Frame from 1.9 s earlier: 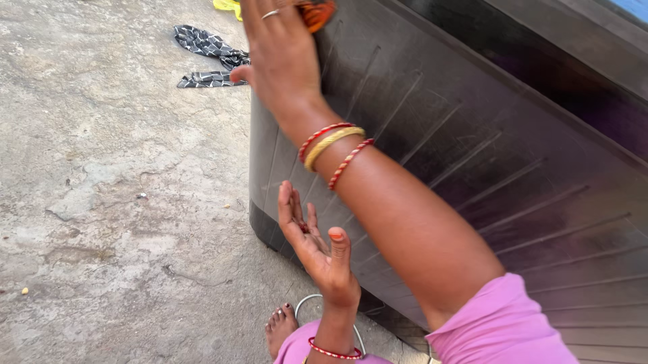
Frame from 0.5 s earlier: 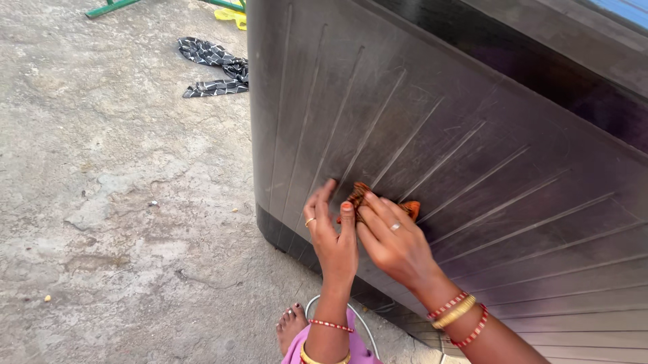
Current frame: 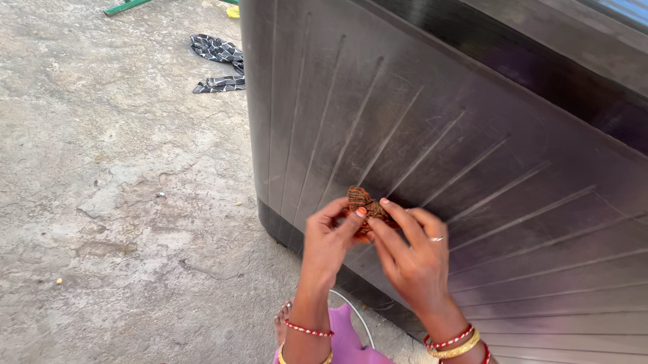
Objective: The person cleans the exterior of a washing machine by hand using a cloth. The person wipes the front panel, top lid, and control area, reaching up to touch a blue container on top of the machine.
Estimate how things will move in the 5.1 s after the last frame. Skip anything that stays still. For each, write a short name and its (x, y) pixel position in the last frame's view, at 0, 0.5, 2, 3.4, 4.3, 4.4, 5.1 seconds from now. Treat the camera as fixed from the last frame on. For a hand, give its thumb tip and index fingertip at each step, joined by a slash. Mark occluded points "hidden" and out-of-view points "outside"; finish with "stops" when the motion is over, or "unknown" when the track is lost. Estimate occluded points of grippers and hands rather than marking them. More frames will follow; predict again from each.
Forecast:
orange patterned cloth: (366, 207) (413, 224) (395, 232) (470, 221) (455, 216) (485, 184) (436, 252)
left hand: (361, 206)/(367, 196) (434, 241)/(431, 236) (397, 234)/(392, 236) (485, 248)/(498, 245) (444, 218)/(451, 224) (468, 190)/(478, 200) (434, 257)/(443, 260)
right hand: (371, 236)/(372, 218) (413, 266)/(419, 254) (586, 303)/(595, 303) (551, 293)/(538, 293) (555, 295)/(545, 295) (556, 295)/(545, 296) (641, 341)/(630, 350)

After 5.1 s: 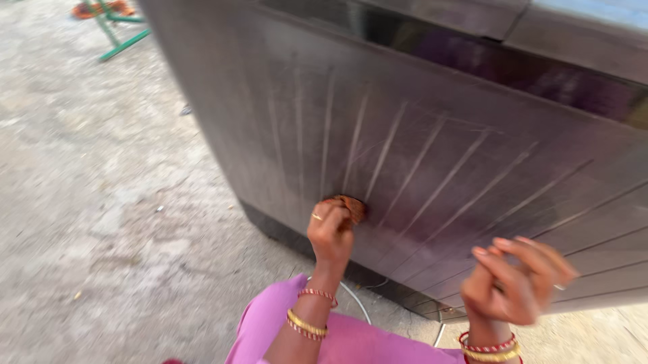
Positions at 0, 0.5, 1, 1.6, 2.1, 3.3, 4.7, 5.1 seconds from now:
orange patterned cloth: (349, 207) (424, 217) (458, 212) (429, 251) (488, 213) (463, 245) (487, 230) (494, 239)
left hand: (351, 213)/(353, 212) (444, 240)/(451, 235) (469, 232)/(478, 223) (439, 268)/(444, 264) (509, 235)/(521, 229) (450, 260)/(453, 264) (434, 262)/(441, 256) (431, 265)/(430, 238)
right hand: (493, 246)/(479, 253) (572, 251)/(562, 257) (573, 232)/(573, 228) (520, 269)/(513, 261) (561, 258)/(563, 247) (478, 255)/(480, 245) (465, 231)/(463, 224) (477, 238)/(477, 238)

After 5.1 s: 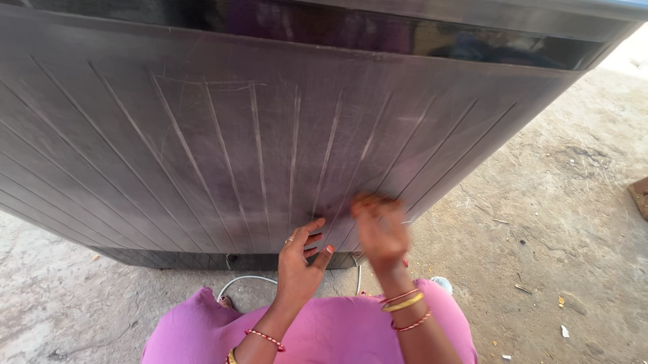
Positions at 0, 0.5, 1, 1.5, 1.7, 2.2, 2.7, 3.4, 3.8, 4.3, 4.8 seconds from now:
orange patterned cloth: (374, 203) (357, 228) (381, 214) (383, 209) (363, 220) (360, 216) (352, 216) (336, 217) (332, 229) (364, 221) (377, 221)
left hand: (332, 249)/(323, 223) (346, 260)/(343, 232) (350, 268)/(342, 232) (349, 270)/(341, 229) (350, 272)/(339, 229) (355, 266)/(341, 225) (335, 250)/(335, 231) (328, 242)/(328, 226) (332, 255)/(325, 237) (343, 265)/(337, 232) (348, 265)/(338, 227)
right hand: (361, 207)/(360, 208) (352, 237)/(351, 234) (367, 220)/(372, 224) (372, 214)/(379, 216) (363, 226)/(364, 223) (361, 223)/(364, 219) (353, 223)/(355, 217) (335, 227)/(335, 221) (335, 239)/(333, 233) (369, 224)/(371, 219) (379, 224)/(384, 221)

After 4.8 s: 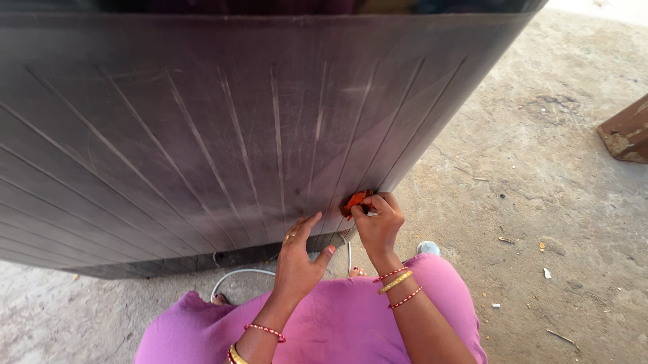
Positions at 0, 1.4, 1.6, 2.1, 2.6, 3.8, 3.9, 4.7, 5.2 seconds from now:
orange patterned cloth: (356, 202) (397, 165) (374, 188) (348, 221) (382, 187) (358, 204) (367, 196) (391, 179) (393, 170)
left hand: (332, 250)/(318, 213) (344, 253)/(317, 207) (344, 254)/(318, 207) (342, 262)/(324, 213) (348, 261)/(325, 208) (348, 265)/(338, 216) (350, 262)/(334, 214) (342, 255)/(324, 208) (320, 224)/(303, 198)
right hand: (359, 204)/(363, 201) (398, 168)/(404, 161) (377, 189)/(382, 188) (348, 222)/(354, 222) (385, 189)/(386, 183) (365, 199)/(369, 201) (373, 193)/(381, 199) (396, 171)/(395, 166) (401, 167)/(404, 173)

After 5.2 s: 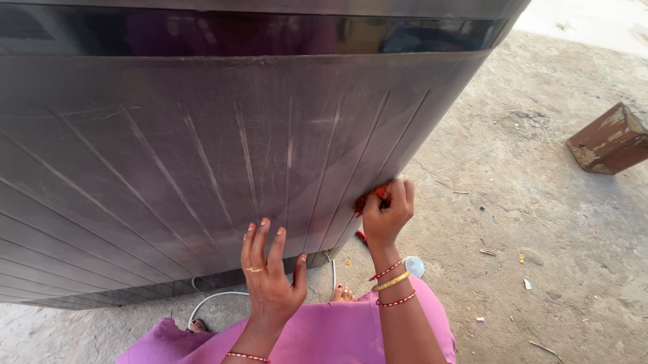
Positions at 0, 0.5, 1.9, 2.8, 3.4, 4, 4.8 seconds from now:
orange patterned cloth: (374, 197) (380, 157) (398, 162) (395, 193) (351, 197) (303, 205) (192, 65)
left hand: (300, 256)/(281, 231) (297, 253)/(277, 228) (268, 253)/(268, 221) (280, 244)/(282, 225) (279, 256)/(283, 254) (280, 242)/(279, 244) (268, 234)/(262, 218)
right hand: (382, 194)/(385, 200) (377, 171)/(380, 166) (394, 174)/(396, 173) (393, 202)/(401, 184) (355, 203)/(357, 196) (281, 240)/(289, 213) (178, 168)/(192, 69)

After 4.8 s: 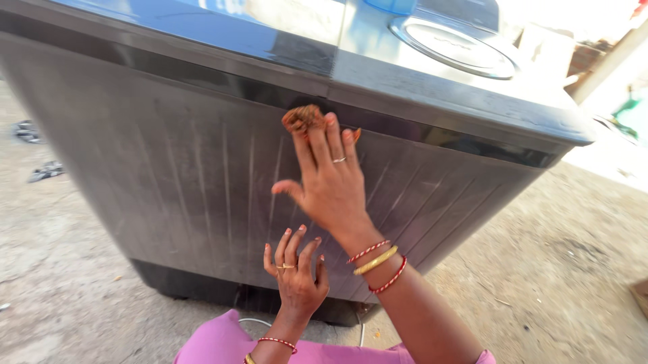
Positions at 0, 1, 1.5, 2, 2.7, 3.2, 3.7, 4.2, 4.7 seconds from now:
orange patterned cloth: (309, 120) outside outside (399, 14) (394, 25) (392, 23) (397, 25) hidden hidden
blue plastic container: (390, 5) (390, 5) (390, 5) outside (409, 3) (406, 5) stops
left hand: (317, 259)/(317, 243) (409, 27)/outside (408, 65)/(377, 15) (409, 62)/(369, 1) (403, 63)/outside (404, 58)/(386, 14) (407, 56)/(385, 18) stops
right hand: (276, 186)/(308, 123) outside outside (397, 7)/outside outside outside outside outside/(424, 10) outside/(416, 2)

